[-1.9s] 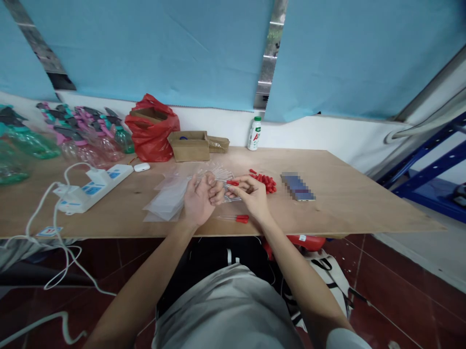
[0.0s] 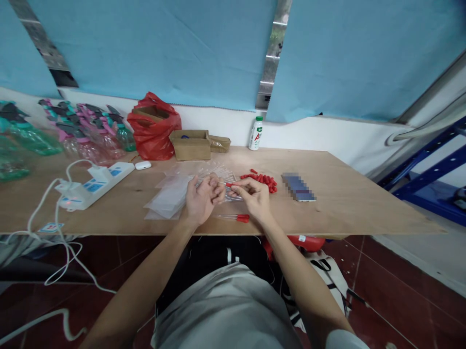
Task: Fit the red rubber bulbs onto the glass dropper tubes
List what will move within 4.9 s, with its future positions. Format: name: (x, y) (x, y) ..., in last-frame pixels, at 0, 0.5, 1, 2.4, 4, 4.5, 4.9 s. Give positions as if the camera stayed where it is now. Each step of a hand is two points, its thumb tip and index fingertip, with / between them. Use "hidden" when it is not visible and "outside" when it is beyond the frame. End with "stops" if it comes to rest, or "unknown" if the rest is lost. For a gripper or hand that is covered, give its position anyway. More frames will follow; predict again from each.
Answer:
glass dropper with red bulb: (225, 184) (227, 181) (238, 191) (234, 202) stops
left hand: (199, 171)/(210, 186) (204, 170)/(216, 182) (221, 182)/(223, 184) (232, 201)/(230, 208) (228, 201)/(225, 209) stops
right hand: (231, 187)/(232, 187) (232, 184)/(233, 181) (242, 194)/(241, 195) (210, 160)/(210, 160) (205, 165)/(206, 163) (206, 165)/(203, 166) (206, 160)/(206, 162)

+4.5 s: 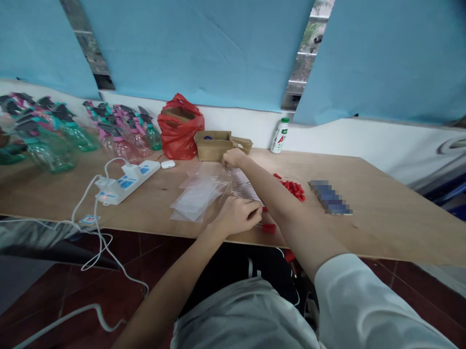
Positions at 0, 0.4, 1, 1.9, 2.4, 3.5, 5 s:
left hand: (256, 208)/(254, 216) (257, 207)/(254, 214) (245, 186)/(244, 174) (253, 193)/(253, 194) (254, 195)/(255, 193) (253, 192)/(255, 191) (257, 197)/(262, 193)
right hand: (228, 166)/(225, 166) (229, 161)/(228, 163) (254, 180)/(251, 180) (277, 195)/(269, 189) (275, 197)/(274, 197) (266, 195)/(269, 192) (265, 198)/(266, 195)

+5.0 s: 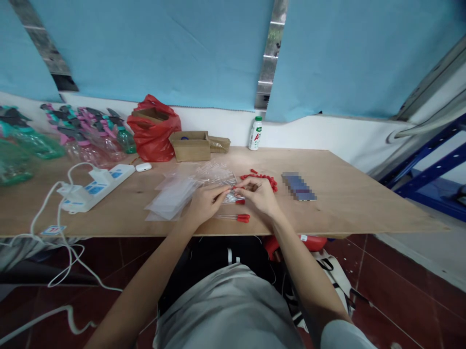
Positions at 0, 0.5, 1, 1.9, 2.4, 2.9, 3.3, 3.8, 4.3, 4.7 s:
left hand: (228, 192)/(233, 188) (227, 195)/(234, 191) (227, 189)/(231, 191) (229, 191)/(230, 190) (230, 191)/(230, 191) (228, 187)/(228, 185) (227, 189)/(227, 189) (227, 190)/(225, 190) (227, 190)/(227, 193) (229, 195)/(227, 197)

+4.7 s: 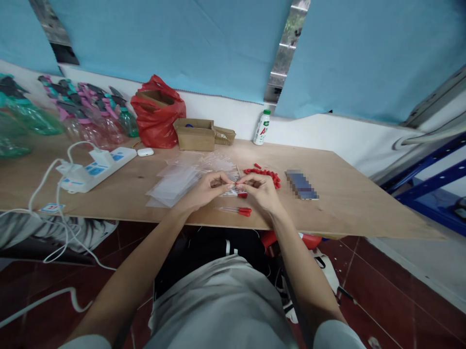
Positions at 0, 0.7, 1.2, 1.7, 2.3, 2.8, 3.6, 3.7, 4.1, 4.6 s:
clear glass dropper tube: (231, 182) (232, 179) (235, 176) (235, 177) (237, 177) (236, 174) (235, 175) (236, 175) (237, 183) (237, 178)
red rubber bulb: (240, 184) (240, 179) (246, 179) (245, 179) (250, 179) (249, 176) (265, 179) (262, 183) hidden hidden
red rubber bulb: hidden hidden hidden hidden hidden hidden hidden hidden (256, 182) (248, 175)
left hand: (234, 187)/(231, 189) (235, 181)/(236, 182) (237, 179)/(239, 177) (238, 179)/(243, 178) (239, 180)/(234, 181) (239, 177)/(235, 181) (236, 176)/(235, 177) (236, 179)/(235, 180) (238, 185)/(239, 185) (238, 181)/(237, 181)
right hand: (236, 187)/(238, 185) (239, 184)/(238, 178) (242, 182)/(244, 181) (241, 183)/(244, 181) (243, 180)/(247, 176) (243, 176)/(245, 173) (264, 178)/(264, 178) (262, 181)/(264, 182) (256, 184)/(261, 183) (248, 179)/(249, 176)

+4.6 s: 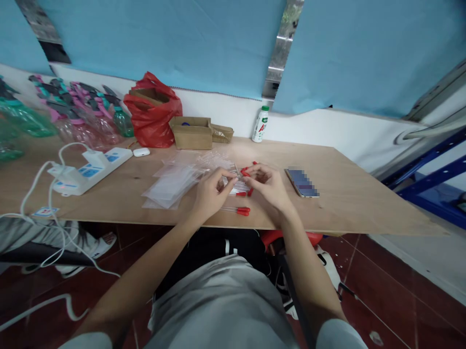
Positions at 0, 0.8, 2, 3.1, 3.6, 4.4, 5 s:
red rubber bulb: (245, 174) (246, 173) (244, 174) (241, 183) (243, 181) (237, 183) (243, 177)
left hand: (234, 180)/(233, 180) (233, 178)/(235, 178) (236, 179)/(236, 181) (238, 187)/(237, 188) (238, 186)/(239, 185) (236, 187)/(236, 186) (226, 169)/(229, 174)
right hand: (245, 178)/(246, 174) (243, 178)/(244, 174) (242, 175)/(243, 176) (242, 184)/(239, 184) (240, 186)/(239, 179) (236, 187)/(237, 186) (243, 178)/(243, 174)

